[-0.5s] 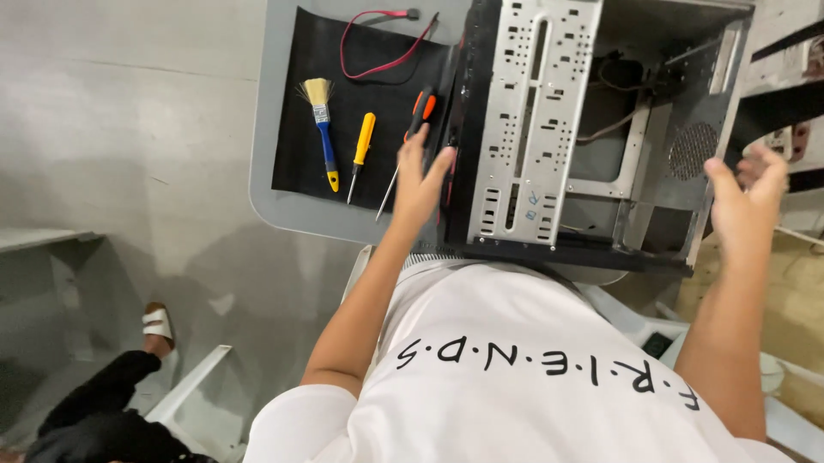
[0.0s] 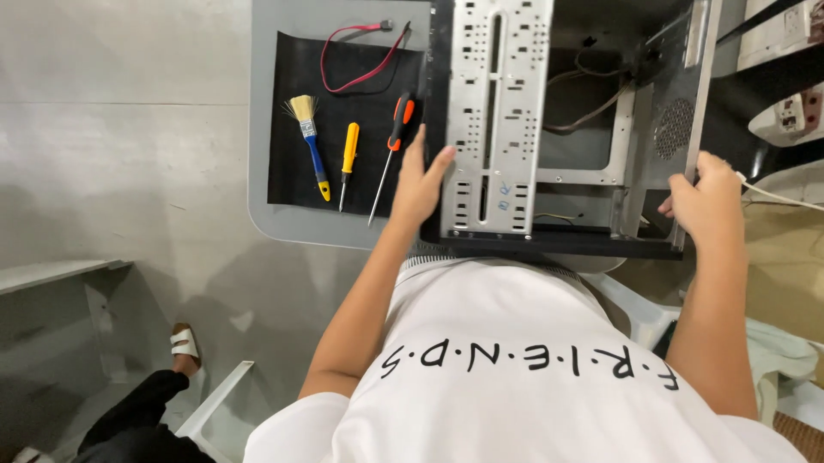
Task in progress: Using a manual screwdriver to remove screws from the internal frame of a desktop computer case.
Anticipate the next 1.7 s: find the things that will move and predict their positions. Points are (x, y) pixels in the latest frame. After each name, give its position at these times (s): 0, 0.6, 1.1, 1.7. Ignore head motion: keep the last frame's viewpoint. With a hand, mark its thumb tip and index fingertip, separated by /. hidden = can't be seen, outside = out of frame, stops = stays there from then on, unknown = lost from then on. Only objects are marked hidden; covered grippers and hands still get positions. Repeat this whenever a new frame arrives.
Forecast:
open metal desktop computer case: (566, 122) (600, 148) (617, 149) (512, 136)
left hand: (448, 150)/(420, 127) (440, 159)/(431, 152) (462, 143)/(452, 123) (380, 123)/(438, 109)
right hand: (686, 182)/(676, 185) (691, 230)/(766, 159) (563, 300)/(588, 199) (643, 200)/(637, 184)

